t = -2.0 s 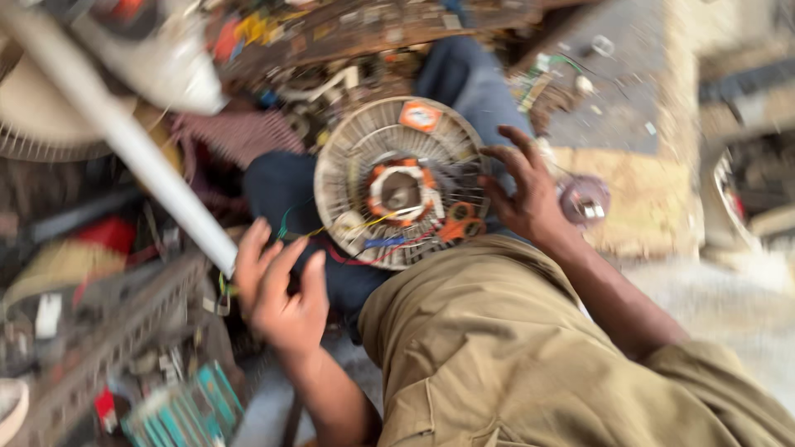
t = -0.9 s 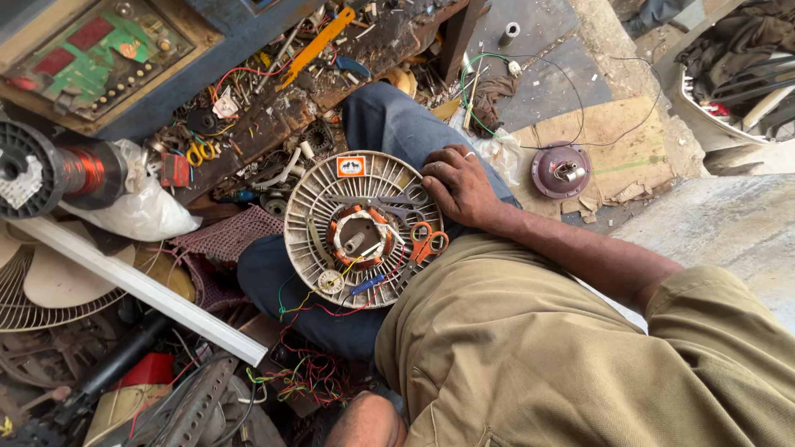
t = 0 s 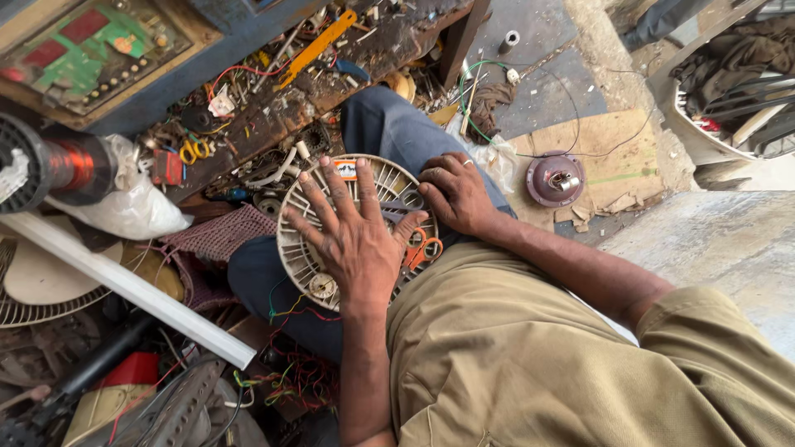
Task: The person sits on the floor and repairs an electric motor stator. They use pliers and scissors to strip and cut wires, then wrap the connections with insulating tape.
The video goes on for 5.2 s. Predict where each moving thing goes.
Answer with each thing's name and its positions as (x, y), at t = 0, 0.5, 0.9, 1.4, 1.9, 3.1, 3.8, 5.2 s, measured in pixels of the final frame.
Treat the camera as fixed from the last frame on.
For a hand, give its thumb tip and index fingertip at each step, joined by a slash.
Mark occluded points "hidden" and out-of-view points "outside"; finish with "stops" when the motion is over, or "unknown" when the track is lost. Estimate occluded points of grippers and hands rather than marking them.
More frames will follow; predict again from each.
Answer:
left hand: (425, 210)/(358, 156) (397, 205)/(347, 172) (395, 206)/(352, 174) (393, 205)/(355, 181) (393, 201)/(354, 174) stops

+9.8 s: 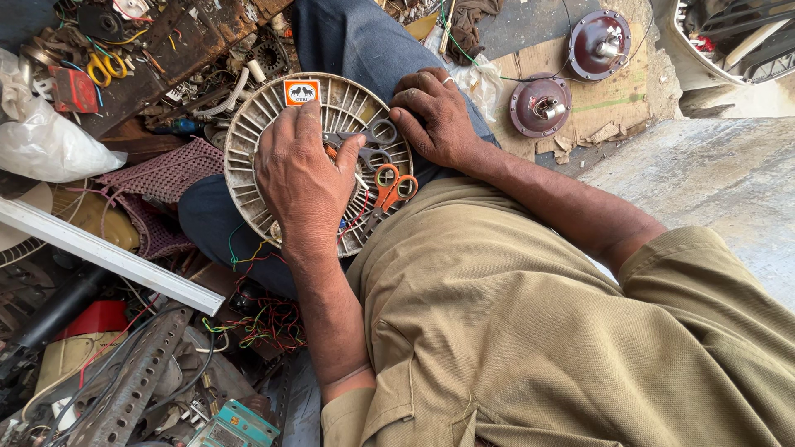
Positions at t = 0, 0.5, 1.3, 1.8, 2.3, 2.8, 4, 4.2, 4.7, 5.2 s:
left hand: (366, 140)/(312, 102) (364, 138)/(311, 102) (365, 140)/(311, 103) (365, 140)/(312, 102) (366, 140)/(311, 103) (352, 139)/(302, 105) (241, 276)/(206, 280) (249, 273)/(218, 276) (245, 266)/(223, 269) (297, 273)/(284, 275)
right hand: (394, 113)/(393, 103) (392, 113)/(393, 104) (393, 112)/(392, 103) (393, 112)/(393, 103) (394, 113)/(392, 104) (391, 117)/(391, 108) (382, 108)/(382, 106) (383, 102)/(382, 100) (362, 134)/(357, 116) (355, 127)/(357, 110)

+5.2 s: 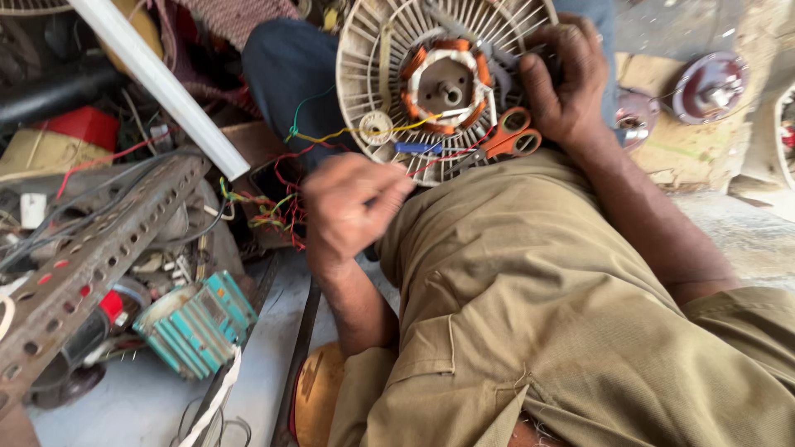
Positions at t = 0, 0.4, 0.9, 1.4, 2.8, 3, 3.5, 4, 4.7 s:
bunch of coloured lead wires: (348, 137) (348, 137) (348, 137) (348, 137) (330, 180) (333, 177) (371, 154) (382, 150) (397, 148)
left hand: (402, 180)/(392, 175) (427, 187)/(417, 167) (481, 211)/(462, 212) (389, 193)/(372, 191) (311, 186)/(305, 183) (308, 187)/(303, 182) (364, 174)/(352, 170) (426, 170)/(416, 177) (425, 176)/(414, 171)
right hand: (528, 61)/(537, 44) (526, 64)/(536, 49) (525, 64)/(532, 47) (509, 67)/(519, 47) (430, 157)/(425, 144) (437, 157)/(431, 135) (470, 119)/(457, 113) (448, 135)/(441, 119) (460, 135)/(456, 123)

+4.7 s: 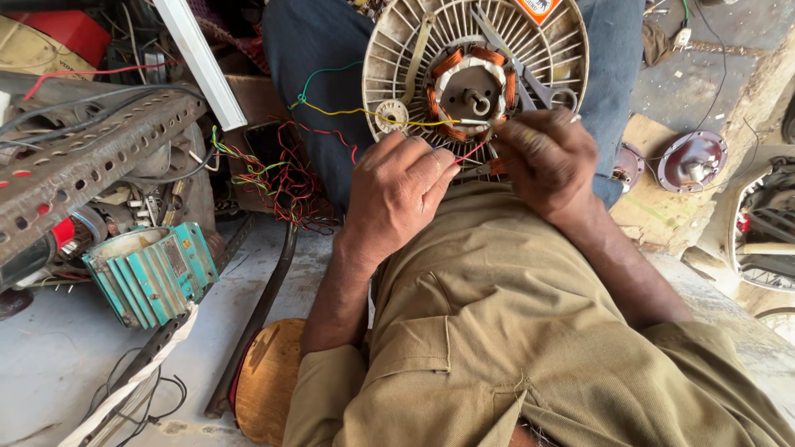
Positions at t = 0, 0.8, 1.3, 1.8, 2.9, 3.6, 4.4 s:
bunch of coloured lead wires: (435, 134) (428, 126) (457, 128) (459, 122) (430, 126) (367, 125) (358, 120)
left hand: (457, 169)/(449, 160) (428, 138)/(418, 134) (456, 146)/(448, 106) (444, 135)/(450, 114) (403, 126)/(406, 118) (302, 132)/(303, 124) (290, 142)/(285, 139)
right hand: (497, 139)/(500, 126) (514, 110)/(526, 87) (499, 113)/(504, 97) (482, 120)/(501, 100) (477, 137)/(469, 112) (480, 133)/(475, 114) (547, 112)/(562, 81)

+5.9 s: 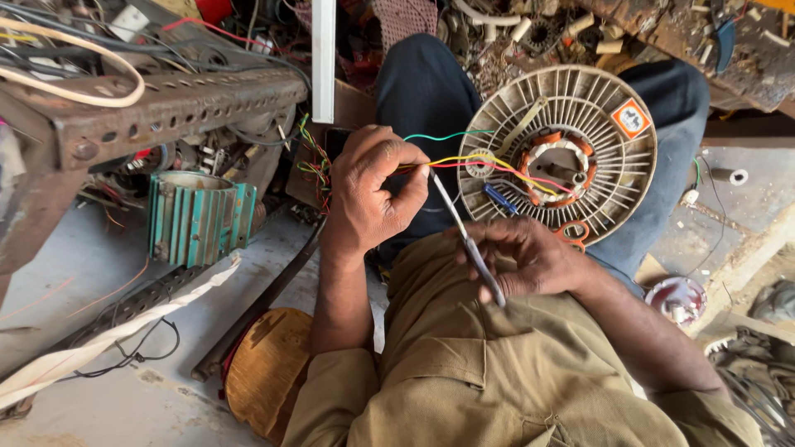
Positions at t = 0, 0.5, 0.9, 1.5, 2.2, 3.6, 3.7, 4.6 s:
grey metal scissors: (470, 243) (458, 216) (457, 214) (459, 218) (456, 220) (459, 214) (459, 215) (459, 224)
left hand: (425, 165)/(418, 161) (429, 174)/(428, 169) (430, 174)/(428, 172) (429, 174)/(430, 170) (423, 179)/(424, 178) (427, 182)/(424, 181) (425, 184)/(421, 183) (416, 171)/(414, 174)
right hand: (485, 301)/(449, 240) (458, 273)/(440, 211) (456, 273)/(440, 205) (462, 276)/(439, 214) (463, 271)/(449, 233) (468, 266)/(442, 211) (471, 268)/(442, 214) (470, 269)/(438, 230)

